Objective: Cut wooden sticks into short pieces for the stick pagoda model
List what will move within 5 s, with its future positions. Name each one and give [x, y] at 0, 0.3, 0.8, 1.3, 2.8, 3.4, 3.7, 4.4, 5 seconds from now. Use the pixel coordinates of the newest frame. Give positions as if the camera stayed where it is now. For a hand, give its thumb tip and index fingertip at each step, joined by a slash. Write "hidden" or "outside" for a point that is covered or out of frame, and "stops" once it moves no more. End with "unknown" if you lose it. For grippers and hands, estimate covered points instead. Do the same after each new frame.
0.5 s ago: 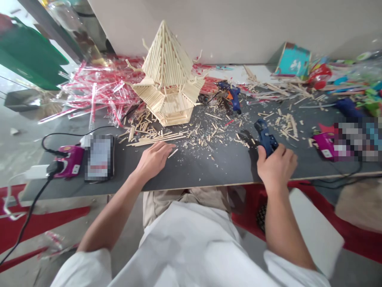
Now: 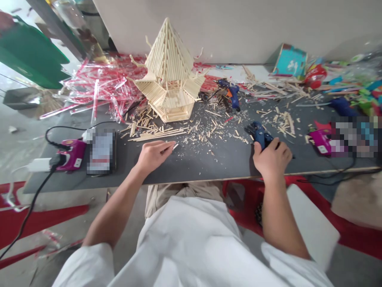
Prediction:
long wooden stick: hidden hidden hidden hidden [165, 133] [165, 133] [165, 133] [172, 132] [185, 127]
left hand: [172, 147]/[175, 145] [172, 146]/[174, 146] [160, 138]/[163, 134] [163, 135]/[162, 128] [170, 152]/[169, 147] [174, 148]/[175, 148] [174, 148]/[175, 148] [167, 127]/[170, 127] [168, 128]/[171, 128]
right hand: [256, 144]/[276, 138] [251, 143]/[257, 138] [232, 145]/[231, 143] [231, 145]/[230, 144] [177, 146]/[176, 148] [181, 146]/[176, 144] [179, 145]/[177, 146] [185, 133]/[183, 133] [203, 122]/[205, 123]

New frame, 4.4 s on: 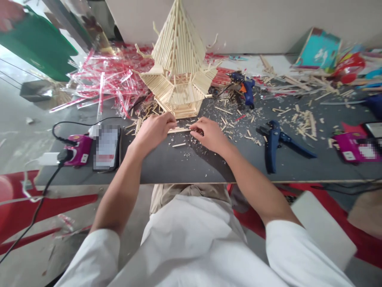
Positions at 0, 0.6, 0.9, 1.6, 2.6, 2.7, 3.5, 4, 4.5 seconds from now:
long wooden stick: [178, 130] [192, 125] [219, 104] [218, 106] [185, 108] [199, 113] [193, 113] [192, 109] [190, 111]
left hand: [173, 125]/[176, 125] [174, 126]/[177, 126] [179, 126]/[181, 126] [165, 114]/[166, 112] [190, 133]/[190, 136] [193, 134]/[191, 139] [188, 135]/[190, 136] [189, 137]/[188, 124] [188, 137]/[186, 135]
right hand: [191, 132]/[189, 132] [212, 120]/[214, 122] [239, 100]/[237, 102] [241, 103]/[240, 102] [189, 138]/[193, 136] [189, 136]/[194, 133] [187, 129]/[190, 130] [189, 133]/[188, 133] [189, 135]/[189, 137]

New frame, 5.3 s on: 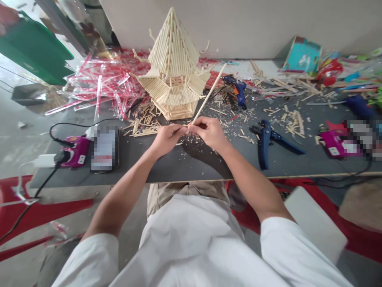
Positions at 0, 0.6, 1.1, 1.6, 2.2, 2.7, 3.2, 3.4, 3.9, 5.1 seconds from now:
blue cutting pliers: [269, 137] [269, 137] [269, 137] [269, 136] [267, 137] [240, 148] [215, 145] [214, 145] [210, 145] [208, 145]
long wooden stick: [208, 96] [205, 100] [208, 102] [214, 111] [212, 111] [222, 109] [219, 114] [218, 116] [214, 118] [210, 119]
left hand: [188, 130]/[188, 133] [194, 132]/[194, 139] [196, 133]/[190, 144] [197, 138]/[189, 149] [198, 137]/[190, 148] [208, 135]/[197, 144] [208, 137]/[196, 146] [207, 139]/[195, 148] [201, 140]/[193, 148] [200, 140]/[192, 148]
right hand: [187, 127]/[190, 128] [188, 130]/[192, 132] [188, 132]/[193, 133] [262, 139]/[274, 130] [268, 154]/[277, 143] [243, 159]/[243, 160] [216, 155]/[216, 155] [216, 155]/[215, 155] [213, 152]/[214, 157] [214, 155]/[215, 158]

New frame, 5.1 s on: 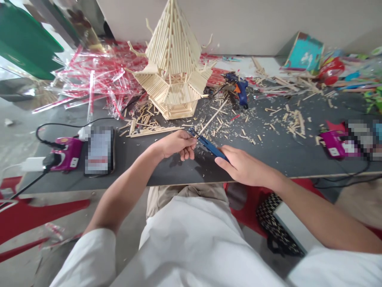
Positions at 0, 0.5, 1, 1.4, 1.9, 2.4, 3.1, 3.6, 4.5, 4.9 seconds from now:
blue cutting pliers: [210, 147] [210, 146] [210, 150] [215, 147] [237, 138] [271, 135] [272, 140] stops
long wooden stick: [212, 119] [214, 118] [215, 120] [213, 114] [209, 108] [209, 108] [209, 108] [205, 116] [222, 97] [202, 100]
short wooden stick piece: hidden hidden hidden [198, 139] [180, 129] [170, 135] hidden hidden hidden hidden
left hand: [201, 141]/[193, 150] [203, 142]/[192, 151] [201, 146]/[193, 154] [207, 143]/[194, 152] [178, 132]/[177, 139] [171, 126]/[170, 132] [187, 127]/[186, 126] [188, 127]/[186, 126] [190, 127]/[189, 127] [197, 132]/[194, 134]
right hand: [216, 157]/[216, 160] [216, 157]/[215, 159] [217, 159]/[219, 162] [221, 158]/[226, 166] [239, 149]/[241, 149] [266, 147]/[282, 143] [209, 114]/[204, 115] [206, 113]/[207, 117] [209, 107]/[204, 111] [195, 116]/[198, 123]

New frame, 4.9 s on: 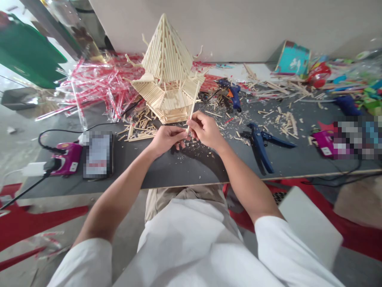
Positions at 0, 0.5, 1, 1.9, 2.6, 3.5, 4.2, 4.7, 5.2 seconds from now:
blue cutting pliers: [260, 140] [260, 140] [260, 140] [263, 142] [211, 148] [199, 146] [198, 147] [233, 143] [267, 143]
long wooden stick: [193, 105] [193, 108] [192, 108] [200, 112] [201, 117] [199, 121] [202, 124] [208, 111] [208, 111]
left hand: [191, 135]/[189, 137] [191, 135]/[190, 138] [192, 136]/[190, 138] [195, 141]/[191, 144] [194, 142]/[190, 145] [189, 142]/[187, 145] [190, 145]/[187, 149] [162, 132]/[163, 135] [166, 134]/[167, 135]
right hand: [188, 119]/[192, 126] [187, 120]/[191, 126] [186, 120]/[191, 126] [260, 151]/[276, 137] [218, 156]/[217, 161] [202, 151]/[209, 159] [203, 155]/[211, 161] [235, 153]/[240, 156] [267, 152]/[287, 151]

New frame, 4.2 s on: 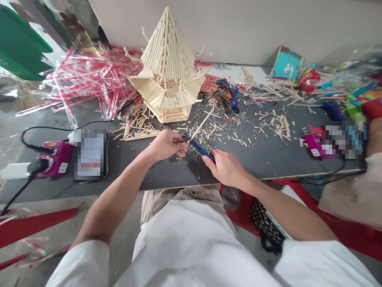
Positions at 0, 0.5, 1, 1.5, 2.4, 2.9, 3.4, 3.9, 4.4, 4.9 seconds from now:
blue cutting pliers: [199, 148] [233, 144] [265, 145] [270, 147] [270, 147] [270, 147] [270, 147] [270, 147] [264, 148] [263, 146]
long wooden stick: [202, 124] [208, 111] [208, 111] [208, 111] [202, 124] [202, 116] [195, 118] stops
left hand: [190, 145]/[187, 149] [161, 132]/[162, 134] [165, 133]/[166, 135] [180, 133]/[180, 132] [184, 134]/[186, 133] [192, 136]/[191, 137] [196, 139]/[195, 141] [197, 139]/[194, 142] [197, 142]/[193, 145] [196, 142]/[192, 146]
right hand: [203, 156]/[210, 162] [234, 154]/[238, 157] [263, 153]/[281, 152] [218, 122]/[213, 117] [196, 128]/[190, 132] [195, 128]/[194, 122] [191, 128]/[190, 130] [190, 129]/[189, 130] [248, 143]/[252, 131] [269, 153]/[274, 149]

